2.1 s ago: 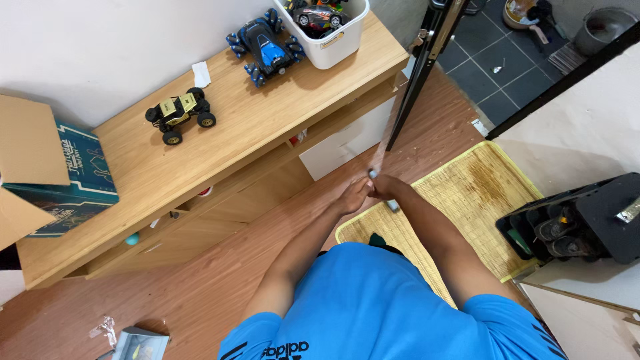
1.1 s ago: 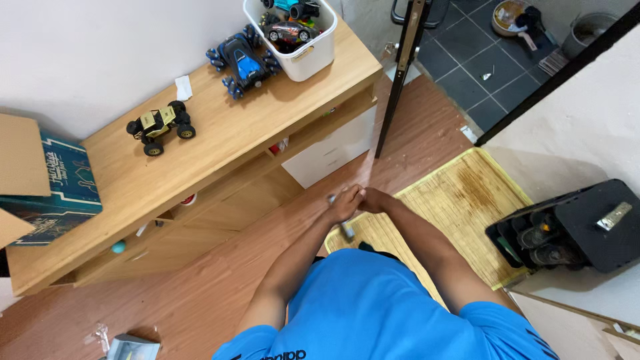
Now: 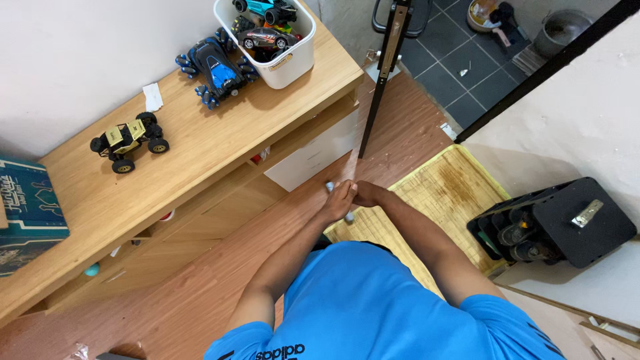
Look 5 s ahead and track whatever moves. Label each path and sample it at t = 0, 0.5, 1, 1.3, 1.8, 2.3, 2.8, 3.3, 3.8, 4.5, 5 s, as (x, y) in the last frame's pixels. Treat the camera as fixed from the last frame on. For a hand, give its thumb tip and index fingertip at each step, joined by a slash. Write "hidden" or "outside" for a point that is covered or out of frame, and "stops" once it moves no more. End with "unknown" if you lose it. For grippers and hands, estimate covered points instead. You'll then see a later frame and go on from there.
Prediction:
broom with light blue head: (343, 200) (384, 174) (396, 163) (383, 170) (446, 128) (428, 111) (443, 126) (483, 68) (460, 101) (466, 99) (469, 107)
left hand: (355, 185)/(353, 193) (379, 165)/(380, 173) (405, 147)/(401, 156) (419, 140)/(421, 150) (446, 108)/(447, 117) (438, 109)/(434, 115) (447, 109)/(447, 115) (493, 69)/(492, 66) (494, 68)/(485, 77) (485, 60)/(478, 76) (483, 75)/(477, 86)
right hand: (347, 198)/(346, 196) (379, 182)/(383, 181) (395, 163)/(391, 161) (401, 164)/(393, 159) (437, 126)/(435, 125) (421, 127)/(413, 122) (433, 128)/(425, 123) (468, 88)/(459, 80) (470, 89)/(463, 82) (456, 88)/(456, 93) (466, 92)/(459, 87)

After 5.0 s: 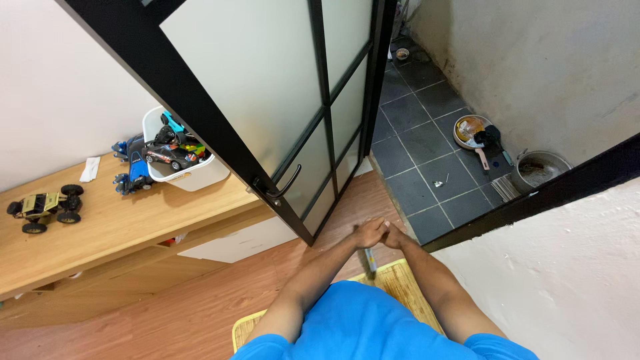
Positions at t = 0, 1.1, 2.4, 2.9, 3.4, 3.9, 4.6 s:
broom with light blue head: (369, 252) (380, 242) (378, 232) (331, 267) (272, 293) (305, 278) (267, 297)
left hand: (388, 224)/(383, 232) (398, 227)/(388, 229) (374, 240)/(373, 237) (331, 252)/(334, 245) (293, 284)/(295, 280) (276, 299)/(280, 290) (277, 296)/(280, 288)
right hand: (369, 236)/(366, 227) (375, 231)/(372, 222) (358, 244)/(352, 240) (328, 251)/(323, 246) (278, 288)/(274, 278) (282, 285)/(278, 281) (264, 294)/(262, 288)

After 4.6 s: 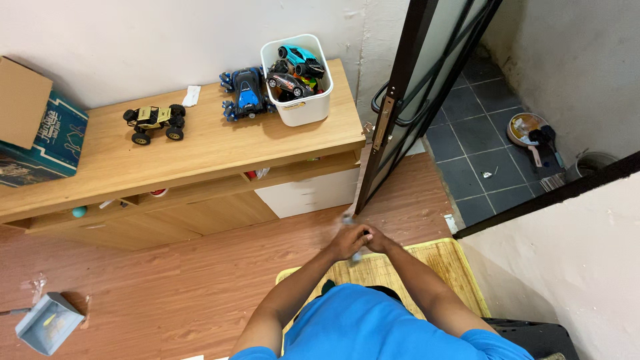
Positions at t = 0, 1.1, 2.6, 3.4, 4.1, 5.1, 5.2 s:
broom with light blue head: (355, 238) (323, 246) (341, 241) (306, 255) (321, 253) (310, 253) (307, 258)
left hand: (369, 236)/(369, 231) (346, 235)/(348, 232) (313, 242)/(320, 239) (308, 252)/(310, 253) (317, 261)/(320, 255) (296, 277)/(302, 271) (301, 279)/(308, 272)
right hand: (350, 236)/(347, 231) (329, 237)/(324, 236) (308, 241)/(304, 236) (298, 255)/(295, 249) (314, 255)/(314, 250) (299, 267)/(302, 261) (304, 271)/(305, 264)

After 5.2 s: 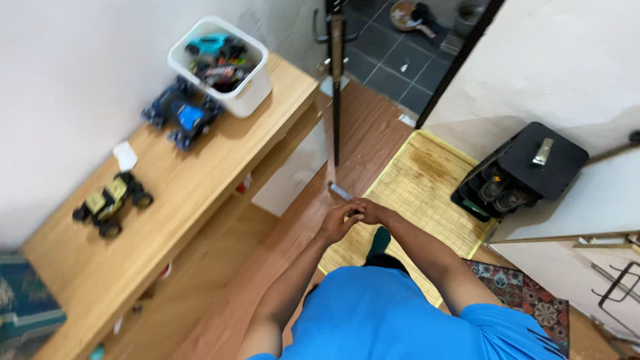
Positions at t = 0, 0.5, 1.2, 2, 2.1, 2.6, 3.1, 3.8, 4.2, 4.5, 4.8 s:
broom with light blue head: (348, 202) (375, 189) (410, 100) (398, 63) (406, 54) (407, 41) (417, 39) (402, 66) (395, 104) (394, 126) (382, 146)
left hand: (362, 216)/(362, 207) (399, 183)/(401, 179) (410, 128)/(409, 124) (420, 25)/(421, 25) (425, 14)/(426, 12) outside (424, 31)/(430, 26) (414, 37)/(420, 28) (406, 73)/(409, 69) (400, 92)/(403, 87) (387, 108)/(386, 107)
right hand: (350, 218)/(345, 212) (376, 189)/(370, 185) (394, 129)/(393, 123) (395, 52)/(391, 51) (398, 43)/(394, 40) (409, 25)/(403, 24) (412, 38)/(411, 38) (397, 51)/(394, 48) (394, 90)/(392, 90) (391, 115)/(387, 111) (377, 136)/(376, 133)

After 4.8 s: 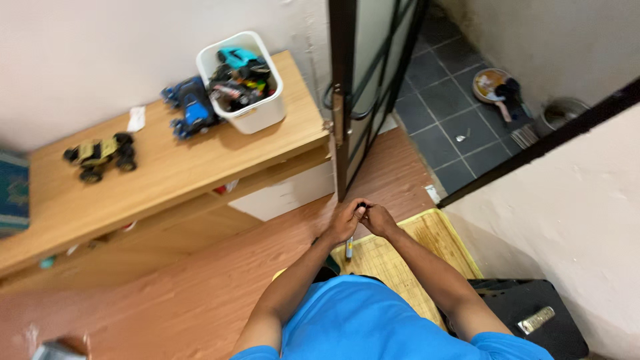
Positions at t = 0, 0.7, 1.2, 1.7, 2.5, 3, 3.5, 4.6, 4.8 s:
broom with light blue head: (351, 234) (274, 259) (295, 247) (220, 257) (185, 257) (169, 247) (182, 245) (202, 254) (200, 253)
left hand: (364, 207)/(368, 203) (301, 247)/(304, 240) (262, 257)/(267, 249) (243, 260)/(244, 252) (187, 253)/(189, 245) (180, 259)/(181, 253) (172, 247)/(176, 240) (177, 251)/(181, 259) (167, 251)/(172, 259)
right hand: (358, 218)/(360, 213) (294, 249)/(293, 242) (274, 256)/(268, 247) (242, 259)/(240, 251) (208, 253)/(204, 247) (179, 259)/(176, 252) (188, 243)/(192, 236) (180, 258)/(181, 250) (177, 257)/(176, 252)

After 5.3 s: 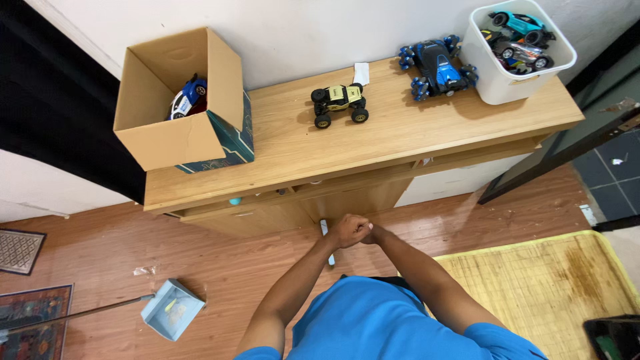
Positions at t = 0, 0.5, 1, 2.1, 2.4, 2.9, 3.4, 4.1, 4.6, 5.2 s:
broom with light blue head: (331, 240) (374, 236) (396, 220) (430, 218) (382, 233) (446, 231) (483, 224) (509, 228) (489, 228) (509, 243)
left hand: (370, 226)/(360, 232) (389, 232)/(380, 234) (384, 225)/(372, 225) (402, 224)/(393, 226) (410, 219)/(401, 220) (451, 243)/(443, 239) (488, 226)/(479, 221) (506, 231)/(500, 226) (509, 211)/(501, 207) (505, 235)/(500, 228)
right hand: (346, 230)/(342, 224) (365, 232)/(360, 229) (371, 229)/(372, 227) (389, 225)/(388, 221) (380, 223)/(379, 218) (427, 237)/(422, 234) (451, 228)/(452, 223) (472, 227)/(467, 222) (461, 215)/(459, 208) (476, 235)/(471, 227)

